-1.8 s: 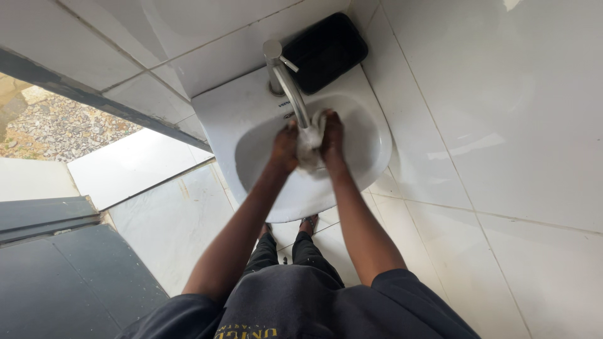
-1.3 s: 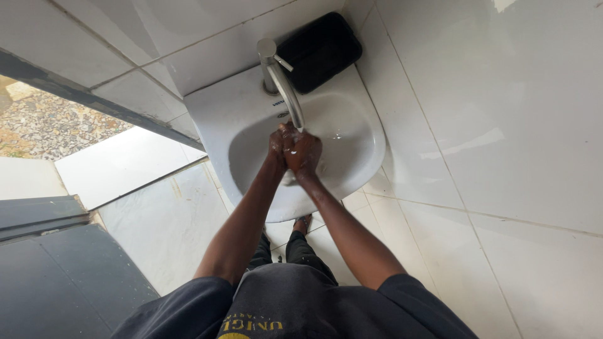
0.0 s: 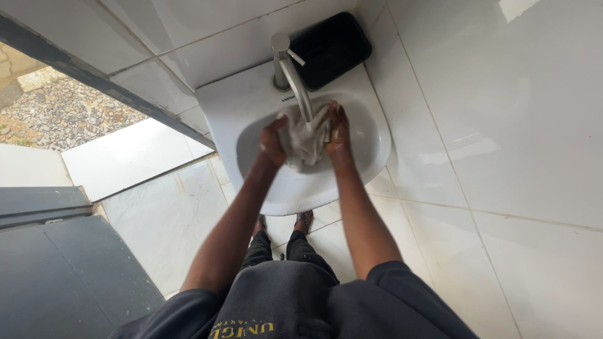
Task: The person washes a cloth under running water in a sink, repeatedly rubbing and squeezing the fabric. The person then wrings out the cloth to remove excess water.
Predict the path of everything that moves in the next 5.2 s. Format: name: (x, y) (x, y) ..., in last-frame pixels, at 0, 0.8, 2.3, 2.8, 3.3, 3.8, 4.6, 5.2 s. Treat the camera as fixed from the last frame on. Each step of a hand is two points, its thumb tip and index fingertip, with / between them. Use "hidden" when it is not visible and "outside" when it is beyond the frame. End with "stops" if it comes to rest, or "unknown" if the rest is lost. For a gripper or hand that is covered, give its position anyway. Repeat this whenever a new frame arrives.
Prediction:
off-white cloth: (304, 137) (299, 153) (292, 135) (294, 146) (297, 160) (298, 156) (311, 157) (303, 175)
left hand: (284, 121)/(291, 121) (291, 124)/(298, 124) (294, 130)/(304, 129) (284, 129)/(297, 125) (299, 146)/(302, 134) (281, 122)/(284, 113) (298, 136)/(304, 135) (308, 136)/(312, 139)
right hand: (331, 109)/(327, 107) (302, 118)/(304, 115) (284, 133)/(290, 128) (282, 136)/(286, 140) (308, 135)/(303, 117) (343, 130)/(339, 131) (325, 130)/(323, 124) (316, 119)/(312, 139)

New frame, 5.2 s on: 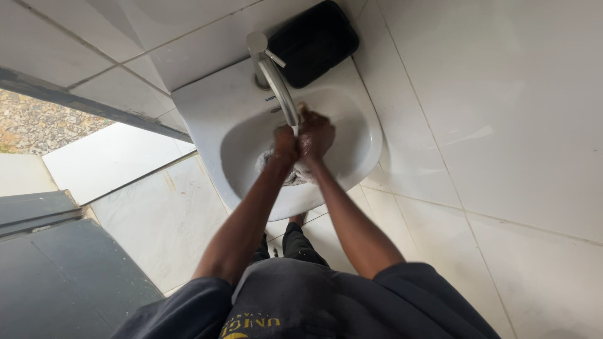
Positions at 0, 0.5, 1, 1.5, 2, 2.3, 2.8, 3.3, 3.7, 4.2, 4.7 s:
off-white cloth: (293, 168) (298, 161) (280, 150) (289, 141) (299, 152) (283, 142) (281, 146) (294, 138) (284, 134) (276, 136) (283, 141)
left hand: (297, 125)/(301, 128) (295, 135)/(294, 129) (273, 115)/(275, 114) (265, 119)/(261, 108) (295, 123)/(301, 127) (284, 113)/(293, 115) (256, 101)/(273, 113) (267, 130)/(244, 114) (266, 125)/(281, 128) (272, 130)/(279, 128) (243, 124)/(263, 123)
right hand: (304, 110)/(300, 131) (301, 105)/(302, 117) (302, 150)/(299, 126) (301, 113)/(308, 115) (302, 120)/(300, 123) (274, 134)/(278, 137) (303, 147)/(303, 135) (321, 112)/(323, 105) (264, 149)/(261, 148) (280, 107)/(276, 110) (310, 168)/(315, 151)

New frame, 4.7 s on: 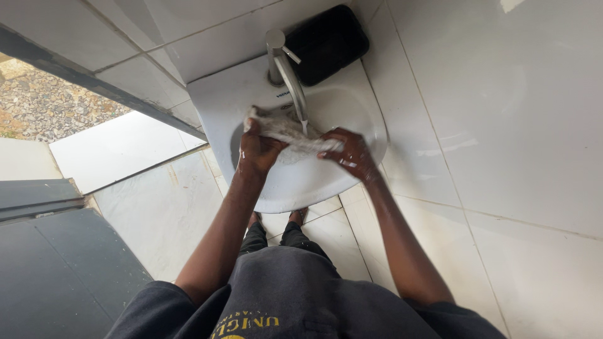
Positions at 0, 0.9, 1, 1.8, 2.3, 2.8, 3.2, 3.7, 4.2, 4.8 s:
off-white cloth: (290, 135) (293, 134) (294, 132) (292, 139) (311, 131) (299, 130) (303, 133) (308, 144) (313, 146) (308, 151)
left hand: (252, 117)/(272, 117) (276, 122)/(287, 130) (289, 119)/(296, 116) (280, 126)/(291, 123) (277, 122)/(281, 121) (248, 109)/(257, 101) (265, 119)/(263, 110) (285, 143)/(283, 141) (296, 130)/(297, 135) (292, 134)/(290, 136)
right hand: (317, 161)/(321, 145) (305, 112)/(306, 112) (278, 127)/(295, 124) (292, 105)/(297, 114) (341, 117)/(340, 122) (344, 111)/(345, 121) (311, 137)/(313, 119) (327, 126)/(323, 124) (326, 134)/(323, 125) (325, 144)/(327, 132)

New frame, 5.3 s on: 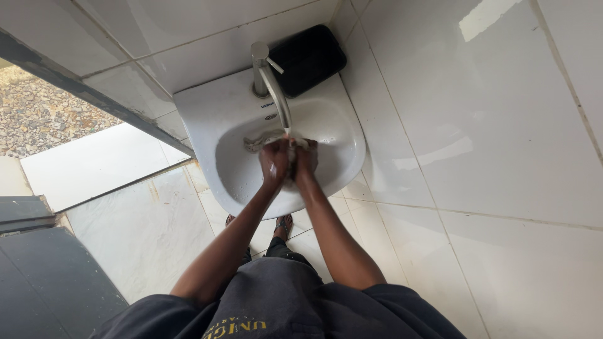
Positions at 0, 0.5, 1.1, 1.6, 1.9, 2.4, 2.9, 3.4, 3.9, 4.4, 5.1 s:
off-white cloth: (290, 148) (289, 154) (288, 165) (289, 162) (295, 158) (287, 142) (295, 149) (294, 149) (288, 141) (294, 146) (295, 137)
left hand: (285, 136)/(287, 142) (281, 135)/(277, 139) (278, 134)/(287, 140) (273, 146)/(269, 133) (273, 144)/(276, 152) (278, 119)/(285, 129) (271, 111)/(278, 120) (278, 118)/(286, 118) (245, 121)/(251, 130) (266, 133)/(300, 140) (301, 155)/(293, 139)
right hand: (294, 141)/(299, 139) (288, 124)/(294, 133) (296, 145)/(299, 132) (285, 141)/(284, 136) (313, 137)/(311, 128) (288, 135)/(290, 143) (309, 84)/(311, 78) (309, 116)/(312, 93) (304, 155)/(308, 129) (330, 126)/(316, 117) (297, 109)/(298, 106)

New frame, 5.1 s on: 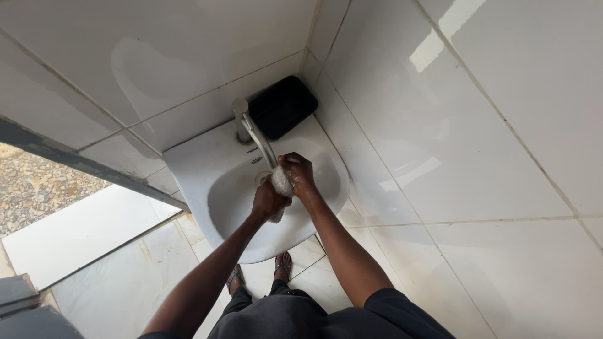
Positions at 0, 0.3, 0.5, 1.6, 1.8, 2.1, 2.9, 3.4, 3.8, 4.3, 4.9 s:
off-white cloth: (281, 184) (277, 184) (270, 184) (291, 189) (292, 189) (301, 194) (289, 196) (290, 200) (278, 201) (262, 202) (225, 230)
left hand: (290, 199)/(279, 186) (285, 199)/(272, 181) (285, 200)/(267, 179) (274, 189)/(299, 186) (269, 188)/(306, 181) (277, 195)/(308, 183) (293, 202)/(303, 197) (309, 216)/(301, 208) (289, 201)/(279, 203) (250, 209)/(282, 210) (193, 224)/(241, 215)
right hand: (279, 158)/(279, 155) (275, 151)/(278, 171) (273, 160)/(270, 168) (319, 167)/(295, 166) (318, 176)/(293, 168) (332, 188)/(305, 169) (283, 155)/(269, 145) (252, 173)/(270, 181) (232, 172)/(247, 183) (280, 149)/(236, 161) (281, 178)/(260, 179)

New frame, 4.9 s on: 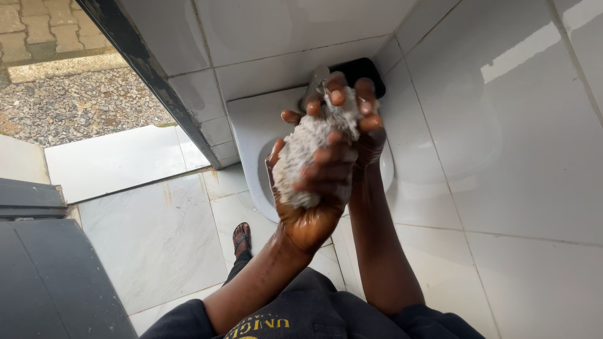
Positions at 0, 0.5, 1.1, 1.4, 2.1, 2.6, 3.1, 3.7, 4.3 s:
off-white cloth: (313, 151) (330, 169) hidden hidden (293, 150) (309, 149) (317, 138) (326, 137) (235, 113)
left hand: (286, 138)/(335, 139) (341, 175)/(347, 175) (327, 156)/(304, 148) (323, 161)/(312, 162) (296, 166)/(271, 153) (303, 161)/(291, 147) (256, 137)/(258, 125) (274, 138)/(292, 125) (199, 93)/(240, 95)
right hand: (378, 116)/(359, 112) (318, 92)/(336, 123) (285, 125)/(298, 147) (285, 130)/(296, 151) (304, 153)/(316, 153) (323, 156)/(333, 139) (381, 154)/(383, 146) (386, 105)/(369, 90) (389, 138)/(385, 127)

